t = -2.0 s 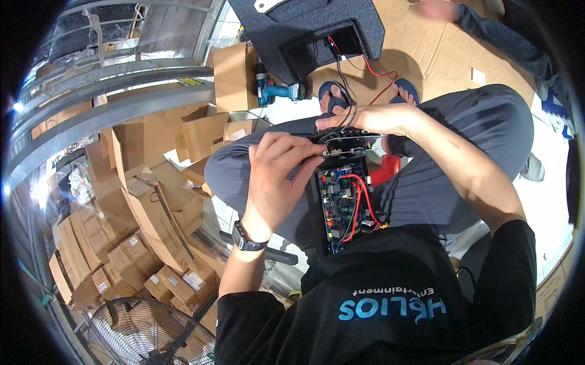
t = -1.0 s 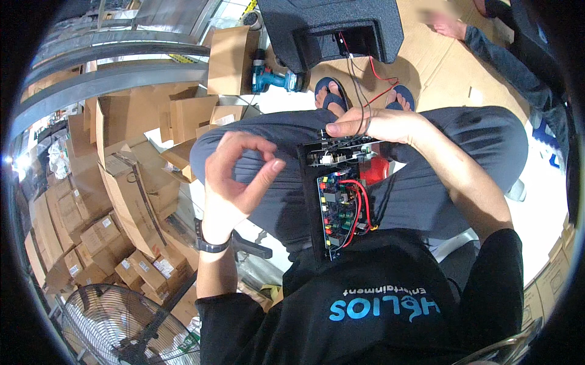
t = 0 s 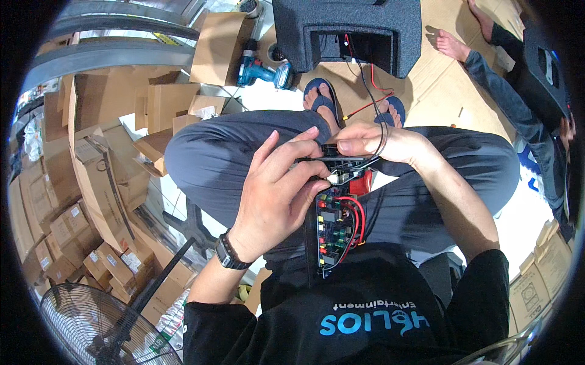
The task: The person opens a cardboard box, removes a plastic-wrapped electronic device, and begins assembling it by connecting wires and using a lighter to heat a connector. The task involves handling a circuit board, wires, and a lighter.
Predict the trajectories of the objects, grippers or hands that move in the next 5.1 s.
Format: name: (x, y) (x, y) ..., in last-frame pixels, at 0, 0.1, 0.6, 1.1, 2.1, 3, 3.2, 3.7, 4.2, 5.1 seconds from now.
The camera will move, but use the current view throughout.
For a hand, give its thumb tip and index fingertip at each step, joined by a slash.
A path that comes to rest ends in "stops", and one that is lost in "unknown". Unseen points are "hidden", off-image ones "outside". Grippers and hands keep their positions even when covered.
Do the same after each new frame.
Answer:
black amplifier panel with circuit boards: (335, 208) (335, 208) (334, 205) (335, 206) (347, 203) (300, 177) (308, 185) (313, 171) (293, 149) (302, 135)
orange glue tube: hidden hidden hidden hidden (484, 163) (437, 127) (444, 121) (565, 136) (404, 80) (401, 104)
left hand: (319, 185)/(322, 173) (321, 187)/(324, 175) (319, 181)/(325, 168) (316, 181)/(323, 167) (299, 149)/(372, 146) (245, 158)/(306, 135) (257, 150)/(322, 132) (276, 109)/(359, 116) (239, 90)/(302, 73) (276, 114)/(292, 93)
right hand: (332, 145)/(334, 164) (335, 151)/(331, 164) (332, 136)/(322, 151) (326, 143)/(323, 144) (306, 133)/(296, 121) (433, 128)/(437, 133) (440, 119)/(440, 122) (547, 114)/(547, 98) (397, 86)/(389, 76) (390, 112)/(386, 92)

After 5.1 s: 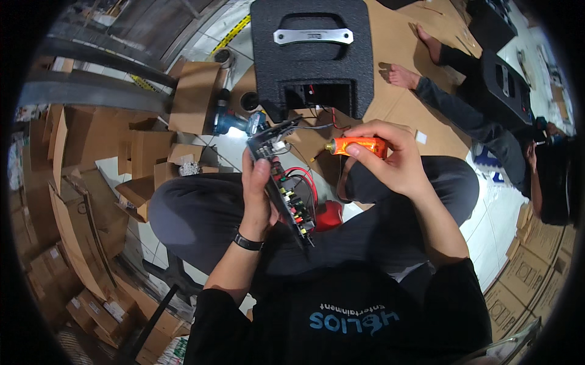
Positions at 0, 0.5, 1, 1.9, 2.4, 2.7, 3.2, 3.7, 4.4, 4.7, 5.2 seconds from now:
black amplifier panel with circuit boards: (282, 178) (280, 182) (280, 178) (286, 183) (276, 200) (278, 191) (286, 186) (299, 181) (296, 177) stops
orange glue tube: (358, 146) (320, 158) (313, 160) (323, 173) (286, 177) (289, 165) (328, 146) (356, 152) (337, 158) (333, 159) (328, 160)
left hand: (261, 162)/(269, 143) (286, 175)/(254, 141) (294, 176)/(251, 140) (302, 185)/(263, 145) (264, 180)/(254, 151) (261, 172)/(254, 144) (259, 161)/(285, 153) (298, 174)/(274, 142) (312, 181)/(269, 143) stops
right hand: (351, 152)/(347, 137) (319, 164)/(319, 146) (313, 163)/(312, 147) (321, 187)/(304, 162) (302, 184)/(290, 174) (296, 183)/(294, 165) (326, 153)/(320, 144) (349, 157)/(349, 140) (335, 164)/(333, 149) (334, 164)/(330, 149) (335, 164)/(327, 151)

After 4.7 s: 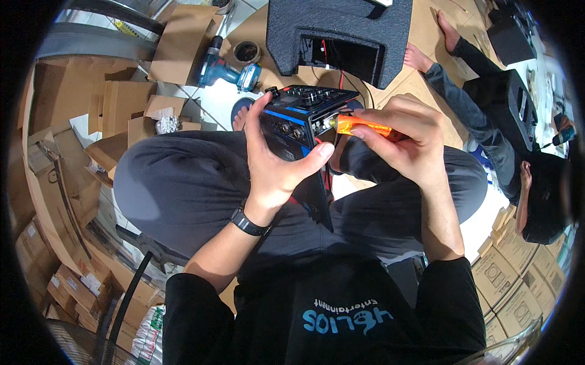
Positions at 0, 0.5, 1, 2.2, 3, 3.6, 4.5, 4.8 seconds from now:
orange glue tube: (367, 127) (362, 127) (365, 126) (374, 128) (375, 131) (381, 136) (377, 132) (393, 141)
right hand: (359, 134)/(359, 115) (359, 133)/(355, 116) (358, 132)/(360, 116) (367, 128)/(369, 113) (369, 135)/(369, 118) (375, 139)/(376, 119) (370, 133)/(369, 113) (383, 140)/(385, 121)

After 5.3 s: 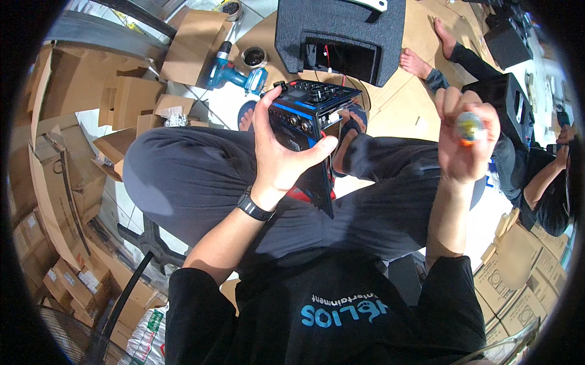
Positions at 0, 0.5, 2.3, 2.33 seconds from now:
black amplifier panel with circuit boards: (309, 133) (280, 148) (280, 132) (281, 132)
orange glue tube: (468, 130) (513, 170) hidden hidden
left hand: (332, 143)/(281, 90) (264, 139)/(276, 113) (272, 116)/(233, 85) (272, 118)/(232, 86)
right hand: (480, 143)/(464, 104) (508, 178)/(509, 166) (312, 116)/(313, 104) (311, 114)/(314, 100)

